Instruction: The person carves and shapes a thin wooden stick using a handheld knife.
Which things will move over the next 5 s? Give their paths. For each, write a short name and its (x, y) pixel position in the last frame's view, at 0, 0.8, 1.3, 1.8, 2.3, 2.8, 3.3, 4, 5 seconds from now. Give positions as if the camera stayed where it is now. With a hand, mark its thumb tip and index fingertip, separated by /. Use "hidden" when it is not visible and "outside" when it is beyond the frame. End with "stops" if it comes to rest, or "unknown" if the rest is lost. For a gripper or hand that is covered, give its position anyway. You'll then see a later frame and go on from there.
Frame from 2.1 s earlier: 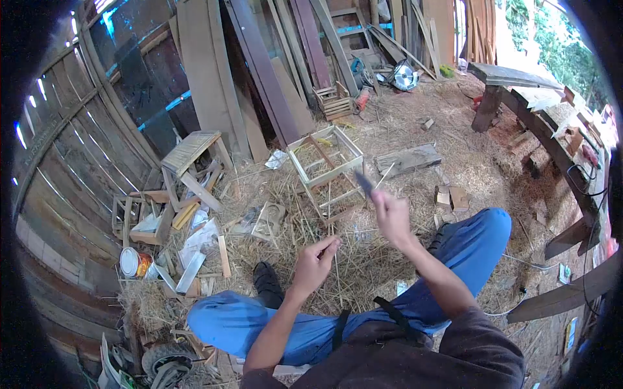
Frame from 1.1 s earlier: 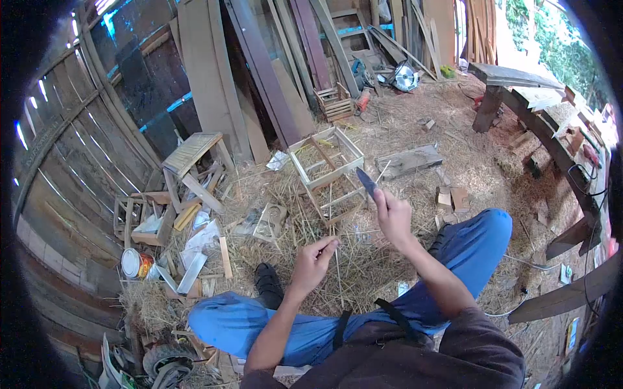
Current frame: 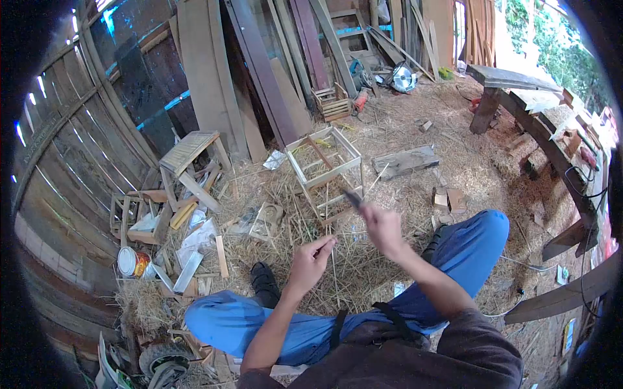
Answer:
knife: (357, 203) (343, 223) (348, 210) (371, 186) (354, 206) (356, 197) (365, 195) (361, 196) (344, 214)
right hand: (362, 208)/(361, 210) (349, 222)/(351, 220) (354, 213)/(356, 218) (376, 191)/(374, 194) (360, 208)/(363, 216) (364, 199)/(365, 208) (367, 200)/(370, 208) (362, 203)/(365, 209) (351, 218)/(354, 221)

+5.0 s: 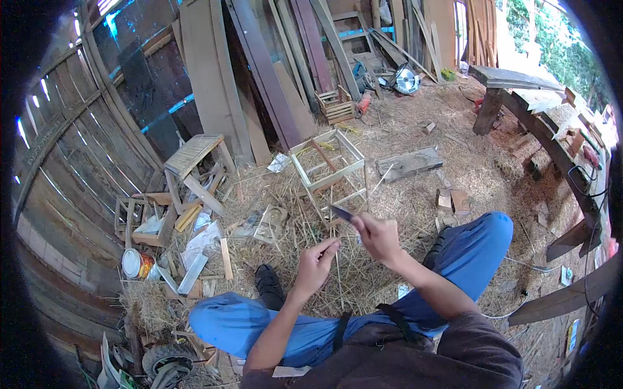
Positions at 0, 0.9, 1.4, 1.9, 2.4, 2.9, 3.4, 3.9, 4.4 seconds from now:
knife: (348, 216) (373, 188) (359, 204) (350, 213) (372, 181) (346, 219) (344, 226) (349, 220) (342, 226)
thin wooden stick: (364, 202) (365, 207) (364, 206) (364, 205) (370, 193) (371, 192) (358, 189) (354, 197) (355, 188)
left hand: (336, 246)/(338, 241) (338, 247)/(338, 242) (340, 246)/(339, 240) (336, 246)/(338, 241) (344, 230)/(348, 225) (347, 233)/(352, 229) (341, 235)/(347, 230) (338, 234)/(344, 236) (340, 239)/(344, 241)
right hand: (354, 220)/(358, 223) (378, 195)/(380, 202) (363, 212)/(368, 216) (356, 216)/(365, 223) (372, 194)/(377, 201) (362, 216)/(361, 217) (354, 228)/(351, 214) (358, 223)/(355, 206) (350, 231)/(348, 215)

